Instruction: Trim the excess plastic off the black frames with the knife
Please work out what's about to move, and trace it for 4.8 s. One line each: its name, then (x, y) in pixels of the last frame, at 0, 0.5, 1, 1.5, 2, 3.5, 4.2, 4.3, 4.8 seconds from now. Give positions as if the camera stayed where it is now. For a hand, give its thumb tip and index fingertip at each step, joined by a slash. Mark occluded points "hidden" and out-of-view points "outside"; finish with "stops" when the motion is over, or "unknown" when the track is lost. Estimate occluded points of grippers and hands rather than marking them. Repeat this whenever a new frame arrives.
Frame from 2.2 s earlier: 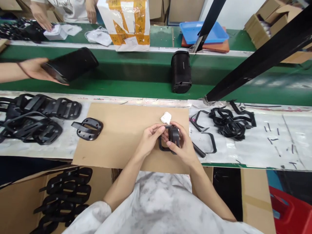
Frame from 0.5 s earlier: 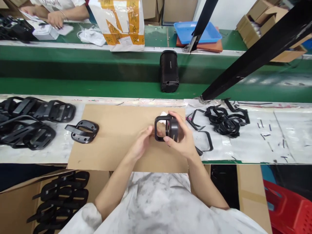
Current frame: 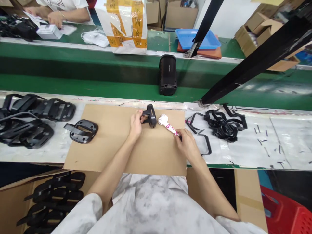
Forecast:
black plastic frame with handle: (149, 116) (157, 118) (156, 119) (148, 121) (158, 128) (148, 120) (168, 149) (168, 147) (171, 153)
left hand: (141, 107)/(140, 119) (154, 113)/(150, 124) (154, 113)/(151, 124) (136, 104)/(135, 121) (149, 117)/(151, 116) (136, 107)/(134, 121) (158, 157)/(155, 137) (161, 150)/(157, 135) (156, 149)/(163, 139)
right hand: (176, 135)/(175, 132) (173, 136)/(169, 142) (171, 137)/(168, 141) (171, 140)/(176, 137) (163, 136)/(167, 141) (179, 135)/(177, 130) (167, 133)/(162, 127) (166, 132)/(162, 128) (163, 135)/(161, 129)

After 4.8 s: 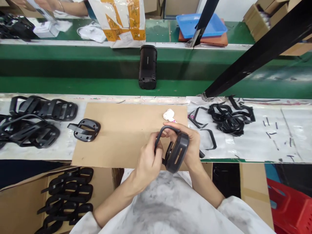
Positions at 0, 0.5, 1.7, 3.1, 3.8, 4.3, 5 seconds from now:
black plastic frame with handle: (173, 149) (173, 141) (170, 134) (174, 135) (166, 133) (158, 122) (21, 125)
left hand: (159, 145)/(165, 134) (163, 132)/(166, 132) (148, 132)/(156, 139) (157, 146)/(161, 144) (147, 131)/(150, 133) (149, 139)/(155, 137) outside
right hand: (165, 131)/(163, 124) (170, 124)/(167, 119) (173, 122)/(169, 113) (175, 120)/(170, 112) (170, 126)/(169, 110) (176, 128)/(167, 114) (156, 139)/(156, 138)

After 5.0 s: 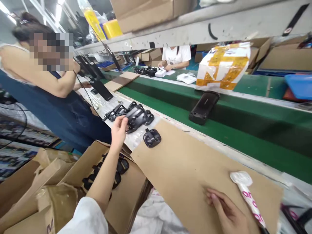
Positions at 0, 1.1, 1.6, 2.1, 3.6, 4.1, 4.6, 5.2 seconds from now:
black plastic frame with handle: (135, 119) (135, 107) stops
black plastic frame with handle: (152, 138) (152, 138) (157, 137) (192, 153) (223, 196) (238, 208) (243, 215) (245, 213)
right hand: (212, 195)/(208, 192) (213, 193)/(206, 189) outside outside (248, 224)/(251, 203) (230, 212)/(252, 192) (246, 223)/(254, 192) (244, 225)/(258, 192)

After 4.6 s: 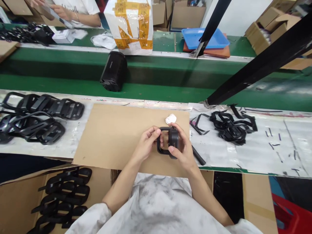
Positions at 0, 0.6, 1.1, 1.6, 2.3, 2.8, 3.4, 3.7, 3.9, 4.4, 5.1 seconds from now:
black plastic frame with handle: (169, 142) (169, 140) (170, 142) (170, 143) (175, 140) (177, 134) (171, 136) (169, 138) (170, 139) (170, 140) (158, 118)
left hand: (160, 129)/(160, 136) (161, 128)/(161, 134) (162, 131)/(163, 136) (157, 125)/(158, 137) (162, 128)/(166, 137) (162, 133)/(163, 142) (158, 123)/(161, 136) (157, 115)/(160, 133) (158, 114)/(160, 135) (156, 119)/(160, 137) (154, 109)/(149, 119)
right hand: (168, 146)/(171, 124) (168, 148)/(173, 123) (171, 148)/(171, 123) (172, 150)/(168, 124) (179, 144)/(176, 122) (182, 135)/(179, 115) (171, 141)/(173, 116) (170, 143)/(171, 118) (172, 143)/(171, 119) (174, 142)/(169, 122) (182, 136)/(181, 135)

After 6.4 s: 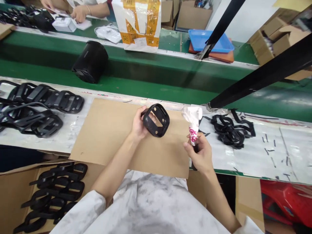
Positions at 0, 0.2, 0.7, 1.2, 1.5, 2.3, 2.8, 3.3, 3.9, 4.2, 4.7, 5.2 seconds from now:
black plastic frame with handle: (156, 120) (158, 125) (165, 131) (164, 120) (166, 123) (160, 122) (176, 156) (172, 153) (179, 158) (186, 145) (177, 149) (171, 147)
hammer with white-wrapped head: (194, 137) (188, 139) (180, 137) (186, 142) (183, 143) (186, 137) (183, 136) stops
left hand: (146, 102)/(143, 119) (148, 100)/(144, 122) (160, 123)/(160, 122) (162, 111)/(155, 122) (164, 117)/(157, 126) (154, 116)/(149, 127) (175, 177)/(167, 169) (167, 149)/(165, 153) (168, 153)/(171, 155) (163, 143)/(169, 135) (173, 150)/(167, 146) (167, 129)/(166, 144)
right hand: (184, 141)/(187, 139) (176, 143)/(180, 137) (171, 133)/(174, 137) (186, 134)/(180, 133) (180, 138)/(175, 137) (183, 136)/(181, 130) (169, 143)/(165, 136) (168, 137)/(165, 130) (173, 139)/(171, 135) (183, 127)/(180, 124) (169, 147)/(171, 125) (170, 134)/(171, 128)

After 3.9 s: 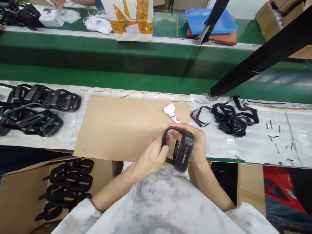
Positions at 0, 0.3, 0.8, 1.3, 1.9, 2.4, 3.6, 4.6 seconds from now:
black plastic frame with handle: (179, 149) (185, 135) (177, 140) (171, 138) (174, 146) (175, 132) (5, 105) (31, 117)
bunch of black plastic frames: (80, 184) (80, 184) (80, 184) (80, 184) (80, 184) (80, 184) (80, 184) (77, 191)
left hand: (165, 144)/(168, 145) (160, 134)/(165, 126) (169, 141)/(163, 137) (162, 120)/(163, 135) (165, 136)/(166, 135) (155, 128)/(159, 136) (2, 104)/outside (72, 194)/(62, 215)
right hand: (169, 129)/(167, 126) (179, 117)/(177, 114) (166, 138)/(167, 116) (167, 125)/(167, 119) (166, 130)/(164, 126) (171, 119)/(168, 115) (165, 134)/(164, 132) (163, 134)/(164, 131)

